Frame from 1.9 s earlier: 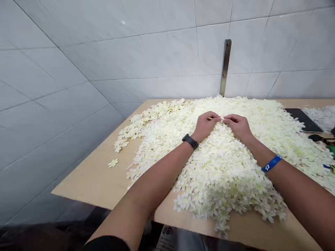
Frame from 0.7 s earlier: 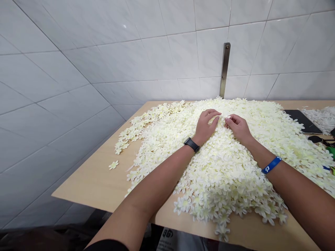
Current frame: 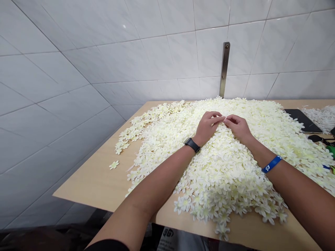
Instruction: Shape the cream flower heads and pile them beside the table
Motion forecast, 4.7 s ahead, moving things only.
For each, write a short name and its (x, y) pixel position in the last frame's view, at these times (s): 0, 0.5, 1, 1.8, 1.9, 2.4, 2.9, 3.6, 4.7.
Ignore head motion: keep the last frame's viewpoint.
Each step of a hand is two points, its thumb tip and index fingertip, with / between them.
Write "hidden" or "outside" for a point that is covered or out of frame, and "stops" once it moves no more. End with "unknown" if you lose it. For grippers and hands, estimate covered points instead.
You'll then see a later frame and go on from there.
small stack of cream fabric flowers: (224, 119) (223, 121) (222, 118) (222, 120) (222, 120) (221, 120) (227, 111) (226, 68) hidden
left hand: (221, 120)/(225, 119) (220, 120)/(223, 121) (220, 121)/(222, 115) (220, 120)/(219, 125) (220, 119)/(218, 125) (219, 118)/(217, 124) (227, 109)/(221, 120) (232, 52)/(227, 84) unknown
right hand: (222, 120)/(225, 123) (222, 120)/(224, 124) (222, 121)/(224, 121) (220, 122)/(223, 122) (220, 122)/(223, 122) (221, 121)/(224, 120) (226, 110)/(236, 122) (222, 40)/(250, 86) unknown

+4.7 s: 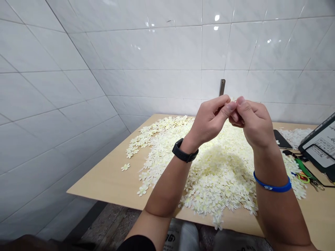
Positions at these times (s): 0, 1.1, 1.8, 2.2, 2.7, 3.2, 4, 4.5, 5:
small stack of cream fabric flowers: (234, 104) (237, 108) (236, 103) (225, 104) (231, 102) (231, 101) (233, 102) (232, 102) (231, 103)
left hand: (244, 102)/(229, 120) (243, 99)/(223, 121) (238, 99)/(234, 112) (223, 96)/(225, 94) (219, 106)/(219, 97) (229, 103)/(229, 101) (229, 104)/(234, 106) (218, 100)/(216, 107) (226, 105)/(229, 104)
right hand: (241, 96)/(240, 121) (242, 95)/(245, 119) (237, 97)/(237, 113) (225, 104)/(226, 104) (228, 103)/(231, 102) (228, 100)/(230, 105) (228, 102)/(233, 110) (230, 103)/(233, 108) (227, 104)/(230, 109)

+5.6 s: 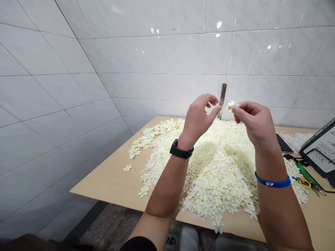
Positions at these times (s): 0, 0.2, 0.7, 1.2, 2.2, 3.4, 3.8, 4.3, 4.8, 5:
small stack of cream fabric flowers: (231, 106) (232, 108) (225, 107) (228, 108) (230, 106) (225, 104) (231, 105) (223, 103) (227, 106) (230, 106)
left hand: (222, 106)/(221, 104) (228, 110)/(232, 107) (223, 107)/(226, 108) (224, 107)/(226, 109) (227, 105)/(227, 108) (223, 104)/(224, 106) (226, 106)/(230, 107) (222, 103)/(223, 105) (225, 106)/(226, 107) (228, 107)/(229, 108)
right hand: (231, 109)/(235, 112) (229, 109)/(232, 114) (236, 107)/(234, 110) (226, 112)/(229, 110) (229, 108)/(234, 111) (237, 108)/(239, 110) (230, 108)/(232, 111) (240, 107)/(240, 109) (232, 108)/(233, 110) (231, 107)/(230, 109)

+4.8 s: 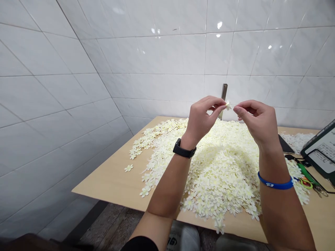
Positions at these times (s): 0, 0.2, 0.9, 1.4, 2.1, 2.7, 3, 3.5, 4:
small stack of cream fabric flowers: (228, 106) (231, 107) (226, 104) (231, 107) (230, 107) (182, 119) (132, 157) (131, 168) (132, 164)
left hand: (226, 106)/(227, 107) (229, 107)/(230, 108) (223, 104)/(224, 105) (231, 108)/(230, 109) (229, 107)/(228, 108) (181, 118)/(181, 120) (130, 159)/(136, 157) (134, 168)/(134, 165) (133, 166)/(133, 162)
right hand: (233, 108)/(234, 111) (232, 107)/(231, 109) (238, 108)/(241, 111) (233, 107)/(232, 111) (234, 107)/(234, 109) (234, 130)/(232, 133) (242, 171)/(239, 166) (271, 201)/(268, 190) (275, 201)/(271, 193)

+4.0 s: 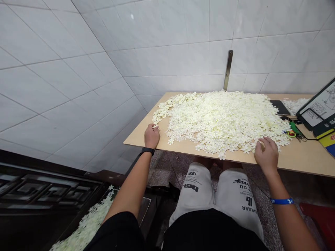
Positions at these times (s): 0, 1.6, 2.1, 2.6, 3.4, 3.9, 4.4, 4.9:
small stack of cream fabric flowers: (155, 126) (154, 126) (152, 126) (186, 134) (230, 126) (236, 122) (237, 111) (235, 110)
left hand: (157, 127)/(156, 125) (158, 126)/(157, 125) (151, 125)/(152, 122) (190, 135)/(192, 133) (232, 127)/(236, 123) (234, 126)/(240, 120) (231, 113)/(238, 108) (236, 111)/(238, 109)
right hand: (259, 143)/(258, 140) (199, 140)/(194, 130) (211, 157)/(206, 152) (230, 166)/(226, 169) (230, 123)/(231, 128) (235, 118)/(233, 125) (234, 111)/(230, 114) (239, 108)/(229, 117)

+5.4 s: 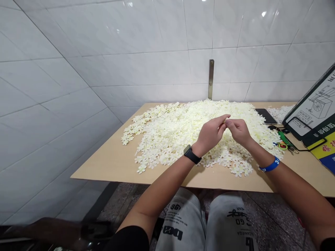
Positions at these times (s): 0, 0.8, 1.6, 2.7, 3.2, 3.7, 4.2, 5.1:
small stack of cream fabric flowers: (227, 120) (263, 116) hidden hidden hidden hidden hidden (259, 130)
left hand: (225, 124)/(231, 116) (259, 122)/(264, 114) (254, 126)/(259, 120) (258, 129)/(261, 122) (256, 131)/(265, 125) (254, 133)/(260, 128) (261, 131)/(262, 122) (263, 133)/(262, 125)
right hand: (226, 120)/(223, 132) (264, 116)/(260, 129) (255, 124)/(249, 127) (260, 124)/(258, 132) (262, 129)/(256, 133) (258, 133)/(253, 131) (263, 124)/(261, 133) (261, 129)/(254, 130)

